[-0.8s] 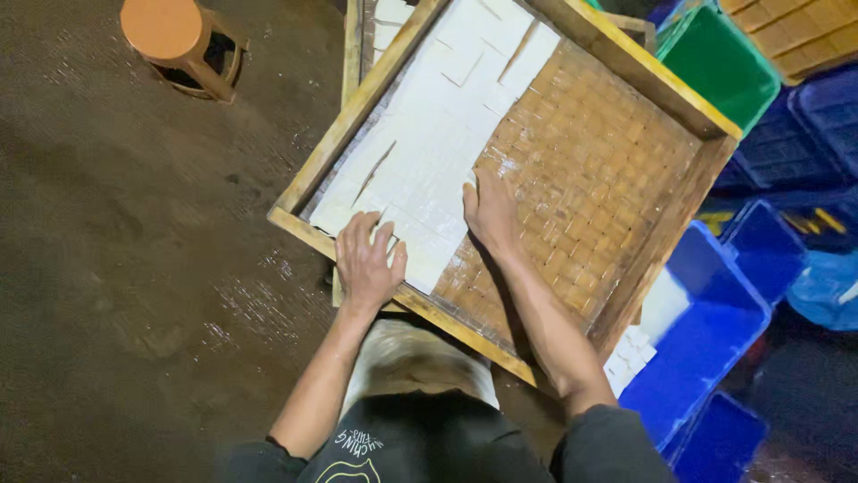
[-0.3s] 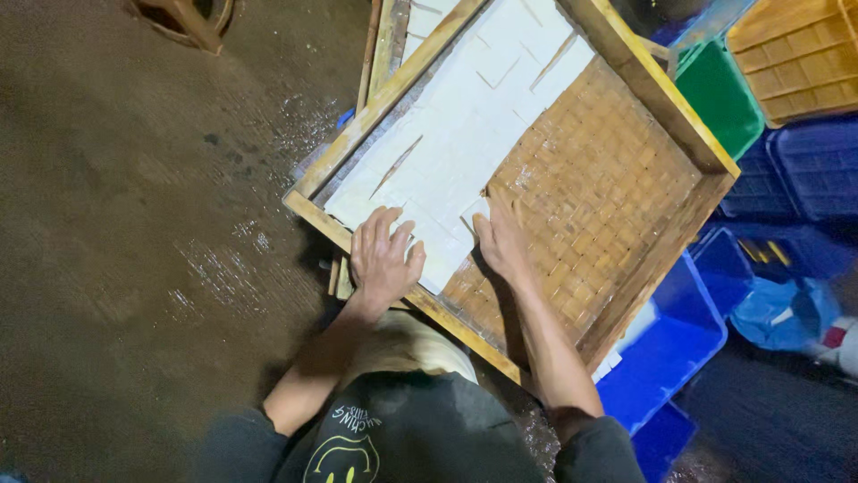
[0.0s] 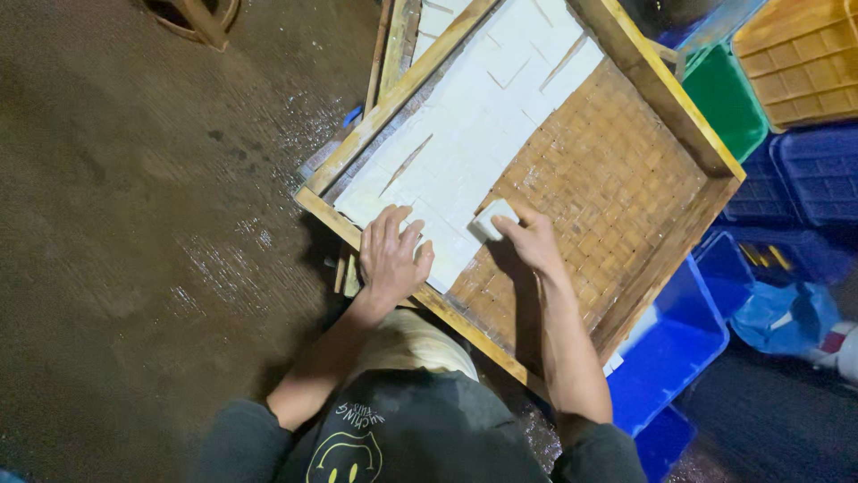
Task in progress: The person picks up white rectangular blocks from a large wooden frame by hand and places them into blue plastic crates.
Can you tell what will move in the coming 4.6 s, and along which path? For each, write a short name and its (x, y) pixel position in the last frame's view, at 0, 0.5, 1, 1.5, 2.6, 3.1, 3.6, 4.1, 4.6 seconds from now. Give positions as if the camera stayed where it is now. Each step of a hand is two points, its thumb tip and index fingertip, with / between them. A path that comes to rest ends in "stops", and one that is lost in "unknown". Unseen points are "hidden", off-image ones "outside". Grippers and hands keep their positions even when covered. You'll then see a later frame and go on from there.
stack of white tofu blocks: (495, 219) (470, 238) (421, 257) (391, 253) (490, 285) (657, 388) (595, 353) (602, 325) (601, 319)
stack of white tofu blocks: hidden hidden (453, 263) (471, 251) (553, 289) (662, 386) (595, 351) (601, 325) (600, 321)
left hand: (426, 242)/(419, 220) (439, 244)/(431, 217) (415, 227)/(436, 230) (358, 236)/(397, 227) (493, 281)/(497, 260) (643, 363)/(652, 364) (627, 418)/(632, 387) (540, 367)/(539, 340) (539, 360)/(539, 333)
right hand: (491, 222)/(492, 207) (466, 245)/(477, 225) (461, 247)/(476, 223) (464, 258)/(469, 240) (582, 295)/(557, 277) (670, 406)/(693, 381) (615, 346)/(595, 339) (602, 317)/(607, 310) (600, 323)/(611, 309)

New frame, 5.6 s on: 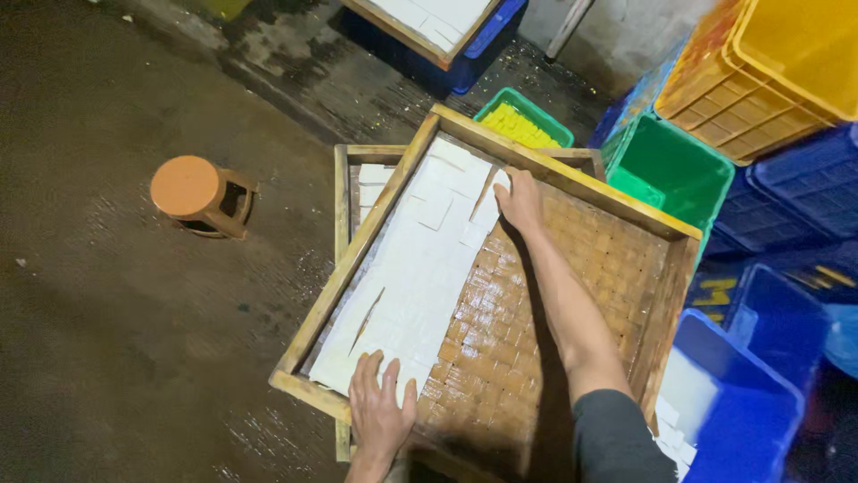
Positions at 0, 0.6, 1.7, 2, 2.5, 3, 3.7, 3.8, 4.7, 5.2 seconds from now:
stack of white tofu blocks: (495, 195) (491, 194) (731, 386) (718, 416) (668, 397) (676, 388) hidden hidden hidden hidden
stack of white tofu blocks: hidden hidden hidden hidden hidden hidden (474, 229) (474, 229) (481, 246) (465, 281)
left hand: (410, 383)/(393, 361) (409, 378)/(394, 356) (433, 408)/(425, 388) (485, 413)/(476, 395) (495, 427)/(474, 419) (503, 412)/(488, 405) (401, 386)/(389, 368) (386, 376)/(369, 355) (393, 367)/(378, 346) (400, 346)/(386, 322)
right hand: (500, 185)/(507, 173) (488, 202)/(491, 190) (760, 397)/(719, 365) (714, 401)/(700, 393) (661, 392)/(669, 385) (677, 382)/(668, 372) (508, 246)/(510, 234) (485, 228)/(487, 215) (474, 249)/(475, 237) (458, 288)/(469, 265)

